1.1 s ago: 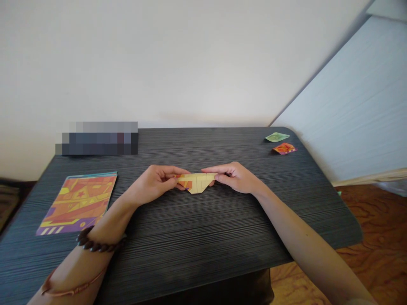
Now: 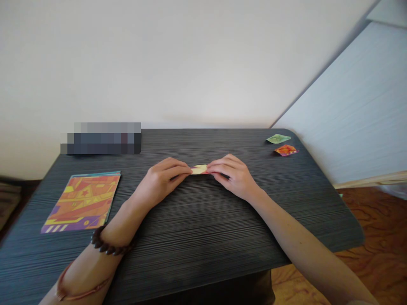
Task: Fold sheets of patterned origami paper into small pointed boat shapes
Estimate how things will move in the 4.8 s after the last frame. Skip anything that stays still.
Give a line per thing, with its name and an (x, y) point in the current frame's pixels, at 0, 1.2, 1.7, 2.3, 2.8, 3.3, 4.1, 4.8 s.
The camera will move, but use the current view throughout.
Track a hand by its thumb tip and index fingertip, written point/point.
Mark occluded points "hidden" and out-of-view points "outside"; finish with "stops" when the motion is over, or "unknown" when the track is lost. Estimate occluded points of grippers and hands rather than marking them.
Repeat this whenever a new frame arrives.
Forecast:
left hand: (187, 176)/(193, 173) (189, 176)/(191, 176) (190, 174)/(188, 175) (190, 173)/(187, 175) (188, 173)/(187, 175) (186, 175)/(199, 171) (195, 173)/(196, 171) (194, 172)/(197, 170)
right hand: (214, 173)/(206, 173) (210, 173)/(212, 173) (210, 171)/(213, 173) (211, 170)/(215, 172) stops

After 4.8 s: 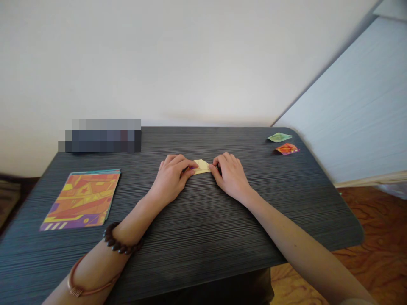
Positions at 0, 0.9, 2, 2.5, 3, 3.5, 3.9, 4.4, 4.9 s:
folded yellow origami paper: (201, 167) (201, 167) (198, 171) (197, 171) (199, 171) (199, 168) (194, 164) (188, 172) (187, 169)
left hand: (194, 170)/(197, 168) (194, 171)/(196, 168) (189, 173)/(198, 167) (181, 174)/(197, 165) (188, 174)/(198, 166) (196, 175)/(196, 162) (187, 165)/(184, 164) (194, 175)/(198, 173) (193, 172)/(191, 171)
right hand: (212, 166)/(215, 167) (213, 170)/(214, 160) (204, 174)/(204, 171) (204, 174)/(203, 171) (205, 174)/(204, 170) (203, 174)/(205, 165) (208, 174)/(208, 169) (204, 178)/(204, 178) (209, 172)/(207, 172)

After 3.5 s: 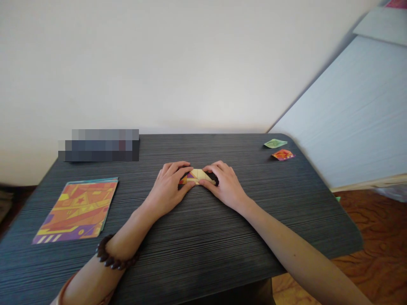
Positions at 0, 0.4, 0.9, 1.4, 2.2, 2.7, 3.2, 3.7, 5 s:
folded yellow origami paper: (197, 175) (192, 172) (186, 180) (185, 177) (185, 180) stops
left hand: (194, 182)/(194, 170) (185, 173)/(182, 172) (192, 183)/(196, 181) (191, 180)/(189, 179) (194, 184)/(198, 180) (193, 182)/(196, 177) (194, 184)/(202, 180) (193, 183)/(199, 180) (197, 185)/(197, 180)
right hand: (201, 182)/(203, 173) (206, 182)/(205, 177) (202, 186)/(202, 186) (207, 180)/(205, 180) (205, 180)/(201, 177) (206, 179)/(202, 177) (205, 180)/(199, 177) (205, 180)/(202, 178) (204, 183)/(201, 182)

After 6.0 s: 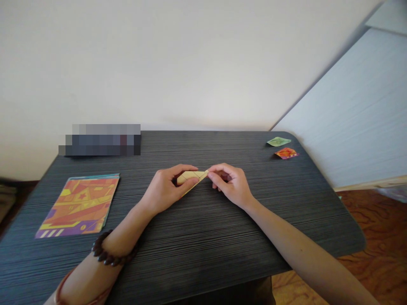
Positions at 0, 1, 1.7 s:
folded yellow origami paper: (189, 177) (182, 195) (179, 198)
left hand: (197, 181)/(197, 173) (200, 185)/(201, 190) (198, 188)/(197, 194)
right hand: (209, 176)/(207, 174) (206, 190)/(201, 188) (204, 194)/(201, 191)

